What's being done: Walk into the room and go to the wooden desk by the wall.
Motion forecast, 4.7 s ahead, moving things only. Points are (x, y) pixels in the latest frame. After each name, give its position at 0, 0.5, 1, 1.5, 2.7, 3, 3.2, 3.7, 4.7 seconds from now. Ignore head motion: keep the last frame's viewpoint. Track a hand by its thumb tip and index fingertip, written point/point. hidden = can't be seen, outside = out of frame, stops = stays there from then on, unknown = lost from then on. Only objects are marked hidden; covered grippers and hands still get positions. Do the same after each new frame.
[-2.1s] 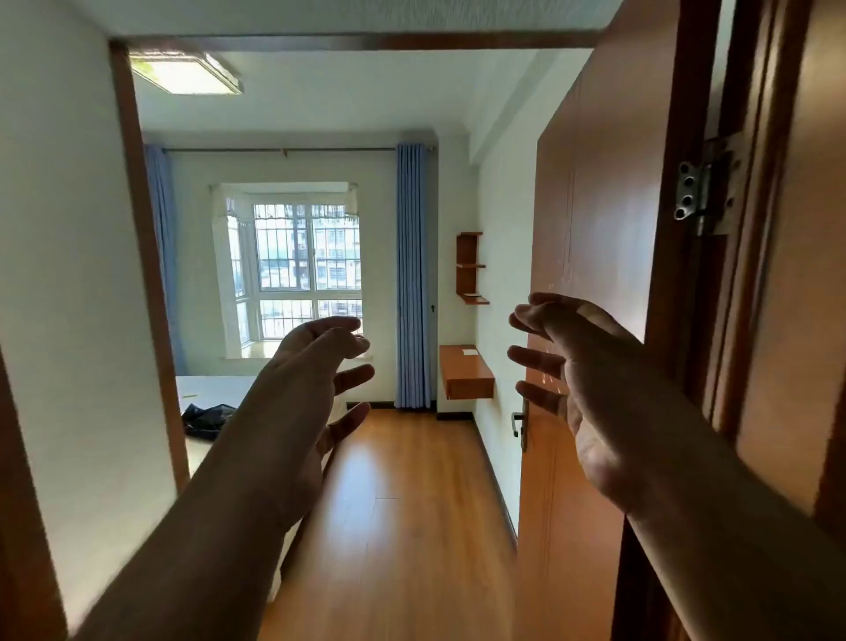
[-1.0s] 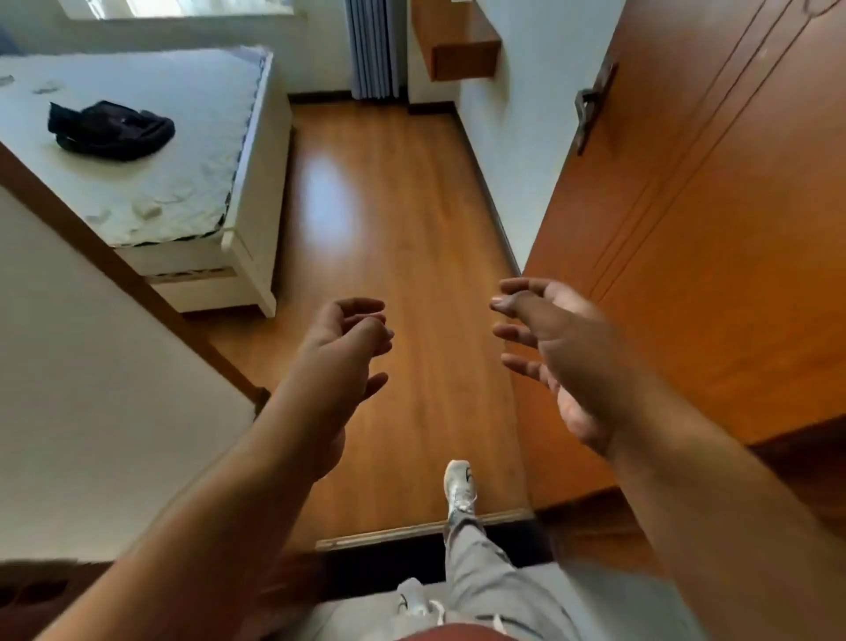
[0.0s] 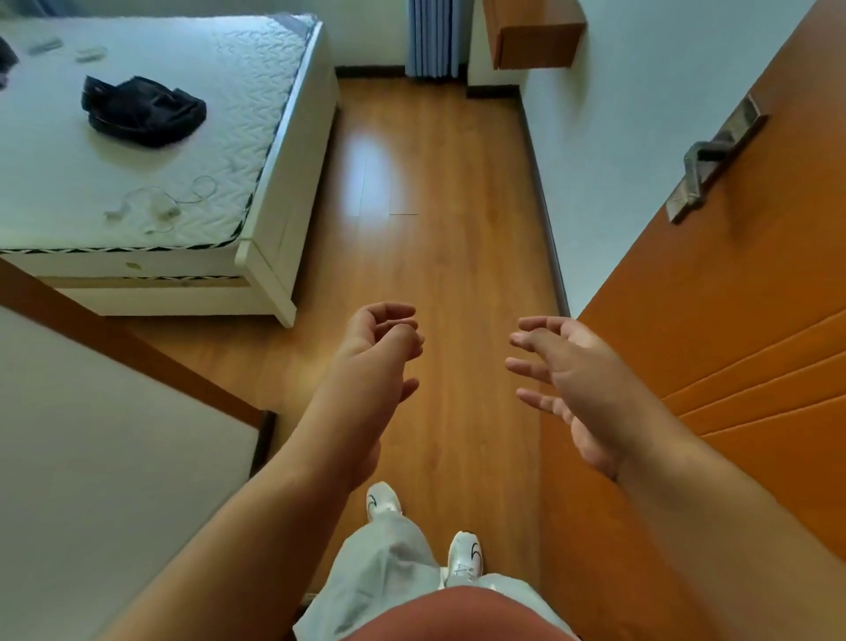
left hand: (411, 333)/(412, 308) (346, 172)/(350, 154) (338, 106)/(344, 93) (360, 30)/(366, 19) outside outside outside outside outside
right hand: (523, 322)/(521, 317) (414, 169)/(425, 162) (394, 105)/(400, 106) (423, 34)/(425, 35) outside outside outside outside outside

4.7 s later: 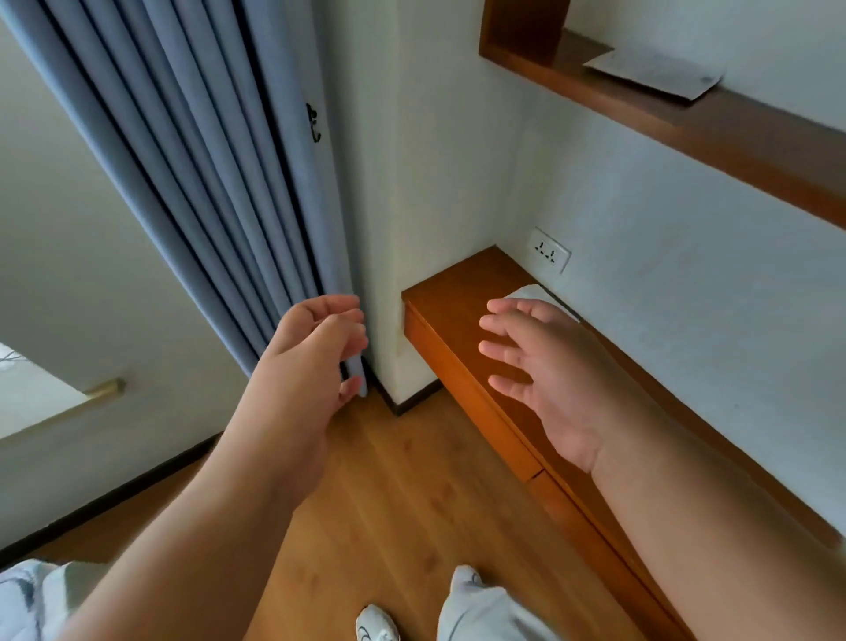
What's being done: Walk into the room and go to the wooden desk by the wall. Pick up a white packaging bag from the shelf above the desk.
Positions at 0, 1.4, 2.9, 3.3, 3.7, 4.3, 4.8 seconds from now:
white printed packaging bag: (654, 73) (654, 73) (626, 123) (588, 132) (562, 209) (532, 340) (516, 380)
left hand: (352, 325)/(356, 300) outside (578, 79)/(586, 87) (552, 100)/(555, 47) (537, 160)/(547, 155) (511, 301)/(522, 300) (466, 348)/(473, 344)
right hand: (493, 310)/(487, 297) outside (594, 104)/(614, 94) (573, 105)/(590, 105) (552, 186)/(563, 185) (517, 336)/(531, 335) (508, 383)/(514, 386)

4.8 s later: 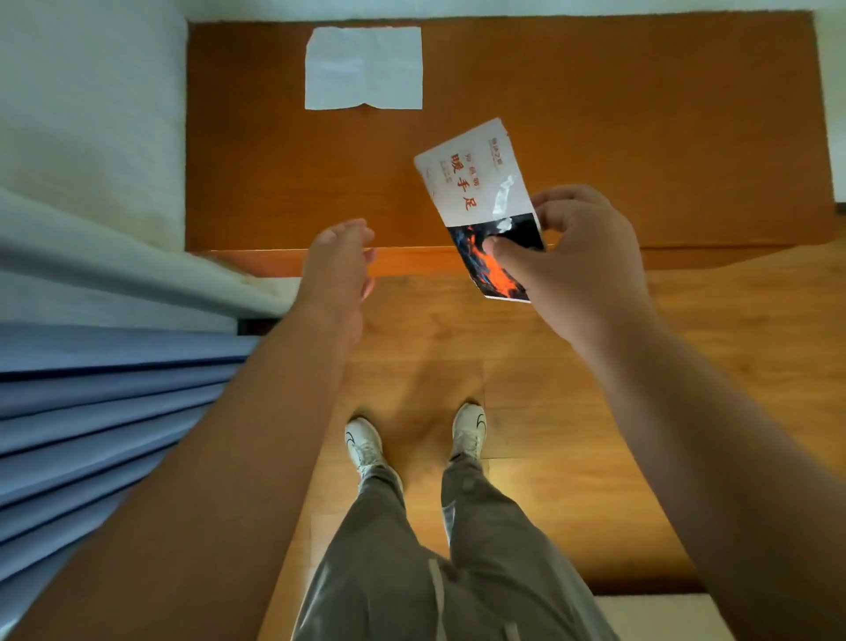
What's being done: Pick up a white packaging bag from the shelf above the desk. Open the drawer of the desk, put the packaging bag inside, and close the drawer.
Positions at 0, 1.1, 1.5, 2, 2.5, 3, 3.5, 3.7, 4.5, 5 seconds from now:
white printed packaging bag: (482, 210) (432, 264) (429, 271) (410, 287) (397, 298) (393, 281) (385, 284) (398, 278) stops
wooden desk drawer: (403, 263) (383, 264) (379, 268) (374, 299) (368, 319) (368, 319) (368, 319) (368, 319) (374, 320) (376, 309)
left hand: (370, 236)/(370, 222) (379, 285)/(372, 275) (377, 295)/(370, 288) (378, 321)/(371, 313) (397, 339)/(413, 352) (366, 289)/(358, 265) (353, 299)/(358, 286) (367, 305)/(371, 289) (362, 341)/(361, 319) (377, 344)/(363, 307)
right hand: (502, 236)/(506, 228) (449, 284)/(459, 284) (445, 290)/(454, 289) (431, 298)/(437, 291) (430, 301)/(421, 287) (426, 292)/(404, 269) (428, 282)/(416, 275) (424, 298)/(417, 285) (435, 338)/(431, 316) (423, 345)/(433, 306)

